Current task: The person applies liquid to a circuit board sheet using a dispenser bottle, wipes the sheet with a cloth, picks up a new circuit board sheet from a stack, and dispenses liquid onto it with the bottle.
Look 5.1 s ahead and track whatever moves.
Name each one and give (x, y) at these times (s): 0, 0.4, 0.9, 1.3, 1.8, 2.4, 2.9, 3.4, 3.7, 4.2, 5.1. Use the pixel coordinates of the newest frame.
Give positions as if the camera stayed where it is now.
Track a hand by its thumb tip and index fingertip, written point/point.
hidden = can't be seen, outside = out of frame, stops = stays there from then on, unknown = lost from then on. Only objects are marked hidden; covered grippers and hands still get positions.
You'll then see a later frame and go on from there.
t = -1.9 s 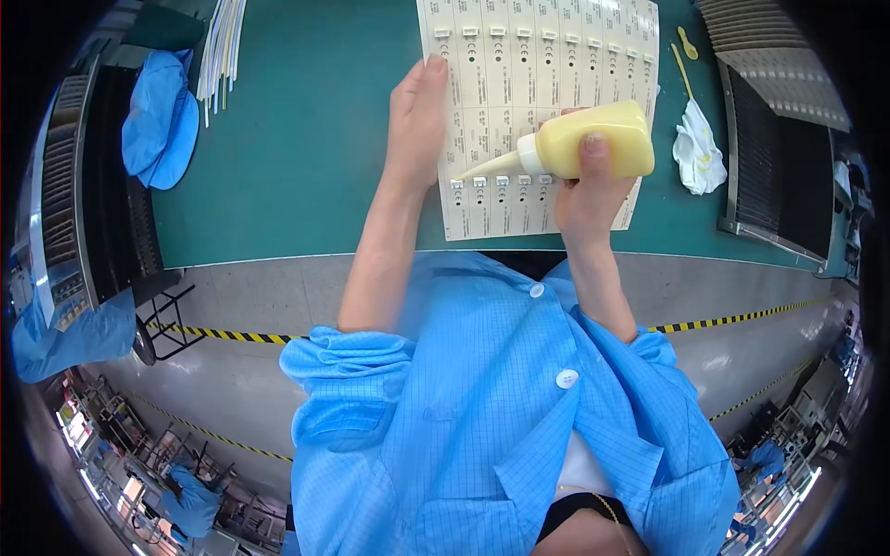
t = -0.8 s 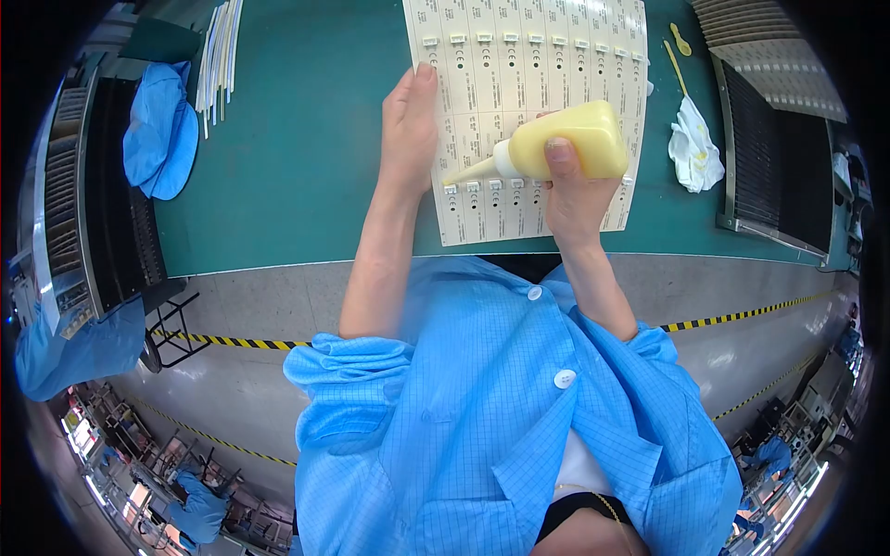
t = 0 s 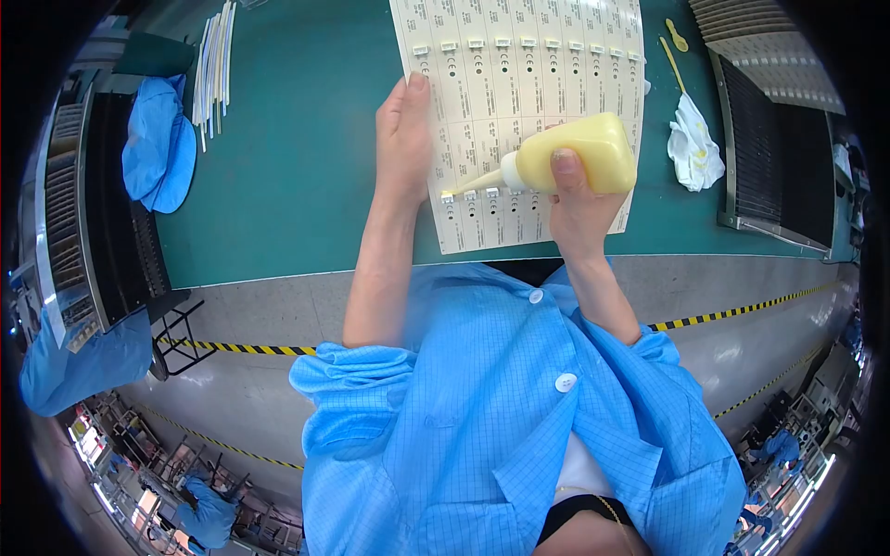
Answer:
yellow dispenser bottle: (567, 156) (594, 154) (581, 153) (585, 157) (590, 158) (613, 157) (606, 157) (610, 159) (622, 161) (637, 160) (632, 160)
right hand: (549, 150)/(559, 138) (597, 143)/(587, 131) (571, 145)/(571, 136) (572, 149)/(576, 141) (581, 149)/(587, 140) (617, 146)/(607, 141) (599, 146)/(599, 137) (604, 147)/(603, 138) (625, 147)/(617, 140) (646, 147)/(631, 141) (632, 146)/(627, 140)

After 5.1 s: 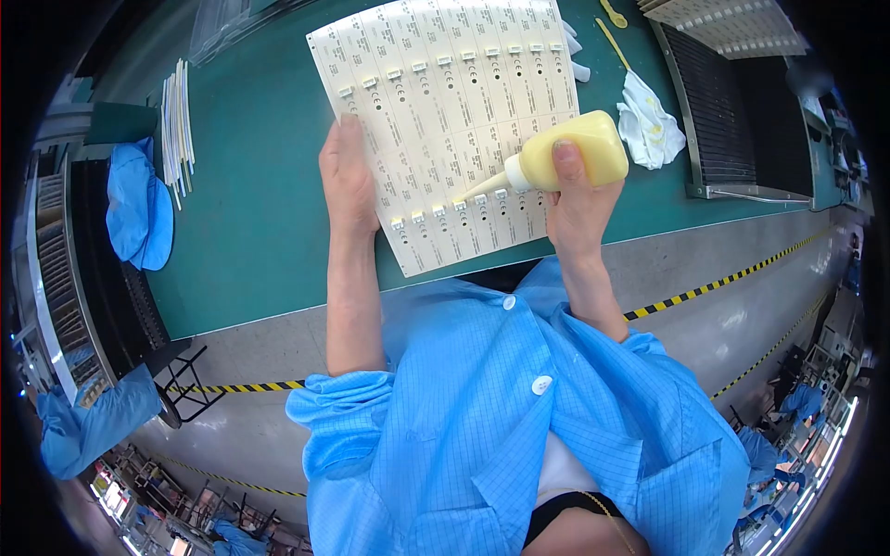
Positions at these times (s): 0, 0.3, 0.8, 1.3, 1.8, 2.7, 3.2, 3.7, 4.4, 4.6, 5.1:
yellow dispenser bottle: (565, 154) (568, 154) (595, 151) (585, 152) (586, 150) (598, 153) (610, 152) (607, 151) (613, 152) (625, 156) (628, 154)
right hand: (559, 141)/(559, 135) (562, 142)/(558, 134) (607, 137)/(587, 139) (587, 138)/(579, 138) (586, 134)/(576, 133) (600, 138)/(592, 134) (619, 136)/(603, 139) (609, 136)/(601, 136) (614, 138)/(607, 137) (634, 141)/(620, 140) (635, 139)/(622, 139)

